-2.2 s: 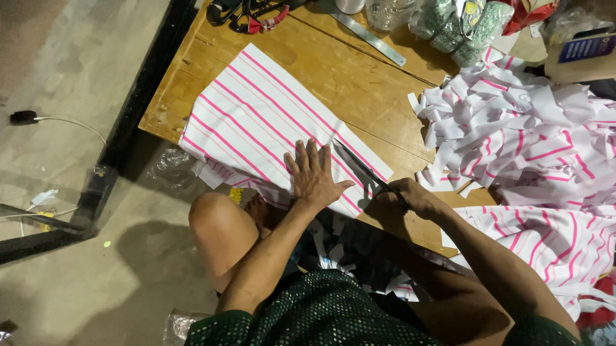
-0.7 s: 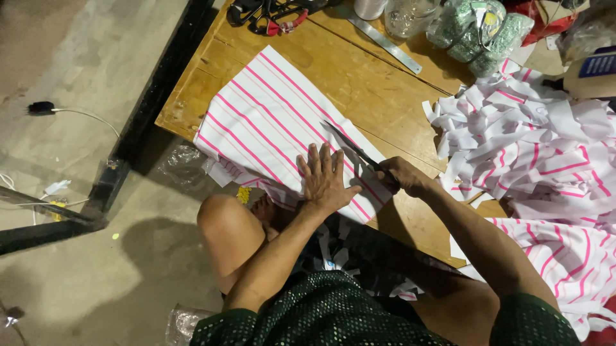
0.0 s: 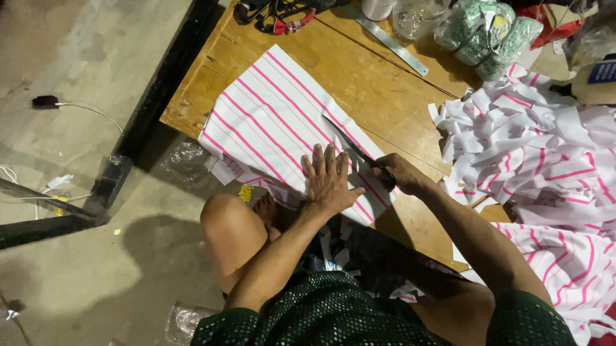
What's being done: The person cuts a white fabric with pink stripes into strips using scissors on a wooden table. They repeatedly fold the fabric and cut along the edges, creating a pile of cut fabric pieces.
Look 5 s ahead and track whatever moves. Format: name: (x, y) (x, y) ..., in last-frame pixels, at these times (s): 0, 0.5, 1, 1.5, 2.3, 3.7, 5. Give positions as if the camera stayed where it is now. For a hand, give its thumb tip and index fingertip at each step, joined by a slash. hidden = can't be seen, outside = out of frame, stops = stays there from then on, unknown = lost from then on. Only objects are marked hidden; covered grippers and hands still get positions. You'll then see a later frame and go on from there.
large black tailor scissors: (366, 158) (357, 146) (350, 137) (348, 139) (338, 128) (325, 112) (309, 97)
left hand: (365, 191)/(345, 153) (367, 192)/(345, 152) (364, 191)/(344, 161) (295, 116)/(263, 84) (298, 118)/(268, 81) stops
right hand: (367, 174)/(379, 181) (356, 162)/(368, 169) (346, 154)/(358, 159) (348, 153)/(360, 159) (336, 142)/(351, 152) (323, 128)/(339, 134) (309, 109)/(321, 117)

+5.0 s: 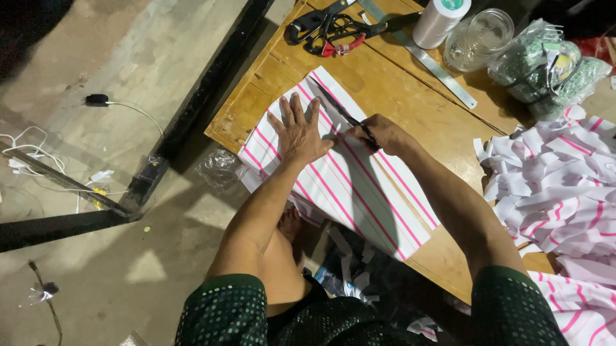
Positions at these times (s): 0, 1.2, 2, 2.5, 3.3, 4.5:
large black tailor scissors: (350, 119) (364, 152) (359, 188) (364, 184) (399, 188) (406, 178)
white fabric panel with pink stripes: (332, 165) (332, 165) (332, 165) (332, 165) (332, 165) (348, 170)
white fabric strip with one pink stripe: (371, 139) (371, 139) (371, 139) (371, 139) outside (604, 188)
left hand: (334, 140)/(314, 101) (333, 136)/(310, 102) (326, 126)/(310, 97) (359, 127)/(343, 111) outside (346, 146)/(347, 117)
right hand: (348, 132)/(360, 140) (374, 178)/(366, 182) (370, 225)/(376, 209) (371, 214)/(376, 200) (406, 218)/(415, 216) (407, 207)/(418, 193)

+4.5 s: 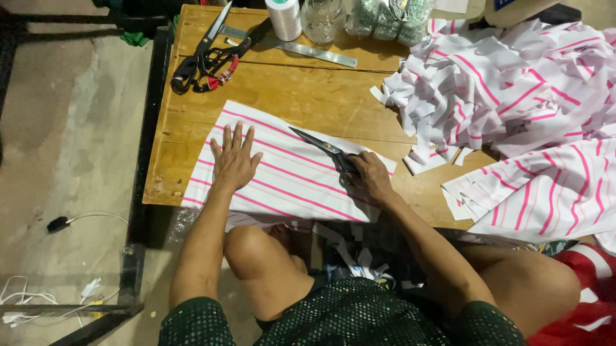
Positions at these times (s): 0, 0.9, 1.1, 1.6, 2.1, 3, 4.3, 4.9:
large black tailor scissors: (333, 152) (324, 144) (327, 145) (371, 147) (443, 208) (421, 190) (416, 190) (404, 186)
white fabric panel with pink stripes: (279, 171) (269, 163) stops
left hand: (262, 152)/(252, 129) (310, 163)/(285, 142) (340, 189)/(316, 164) (354, 190)/(319, 163) stops
right hand: (348, 175)/(349, 159) (342, 170)/(343, 156) (339, 171)/(344, 156) (376, 168)/(385, 169) (458, 228)/(471, 227) (434, 211)/(446, 212) (430, 210)/(439, 212) (415, 208)/(427, 209)

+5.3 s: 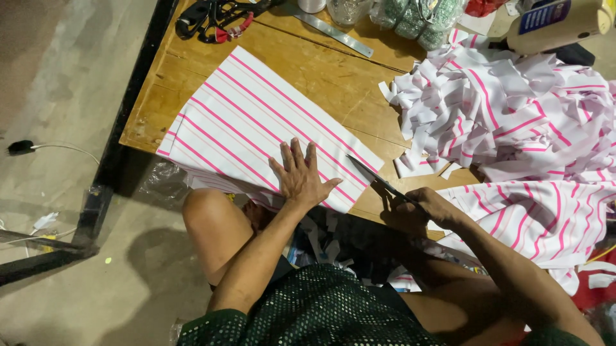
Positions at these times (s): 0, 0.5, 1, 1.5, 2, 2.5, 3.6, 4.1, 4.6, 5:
large black tailor scissors: (387, 186) (381, 180) (372, 173) (366, 166) (359, 161) (352, 154) (338, 141) (333, 136) (325, 131) (343, 154)
white fabric panel with pink stripes: (265, 134) (265, 134) (265, 134) (265, 134) (265, 134) (265, 134) (265, 134) (265, 134) (265, 134) (282, 152)
left hand: (340, 182)/(311, 145) (340, 182)/(311, 145) (340, 183)/(312, 145) (340, 183)/(312, 146) (341, 183)/(314, 145) (339, 184)/(315, 145) (340, 184)/(315, 146) (341, 184)/(315, 146) (340, 185)/(316, 153) (354, 211)/(335, 182)
right hand: (397, 209)/(408, 214) (387, 199)/(397, 205) (377, 190)/(390, 196) (369, 184)/(382, 190) (364, 178)/(378, 184) (358, 170)/(371, 178) (339, 155)/(354, 162) (338, 150)/(353, 153) (323, 144)/(337, 147) (350, 172)/(357, 176)

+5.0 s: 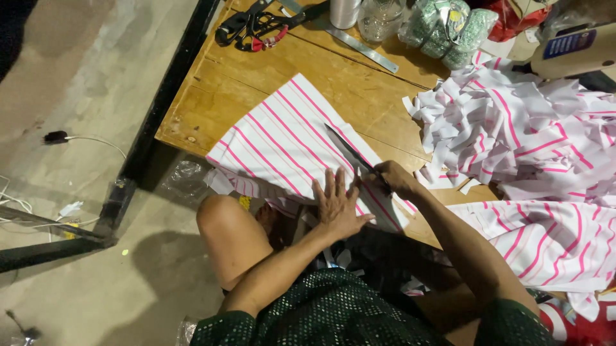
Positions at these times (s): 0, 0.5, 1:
large black tailor scissors: (364, 161) (375, 181) (374, 182)
white fabric panel with pink stripes: (306, 156) (319, 170) (319, 166)
left hand: (374, 217)/(356, 188) (318, 154)/(308, 136) (325, 154)/(305, 118)
right hand: (370, 180)/(376, 184) (383, 201)/(390, 206) (373, 200)/(387, 207)

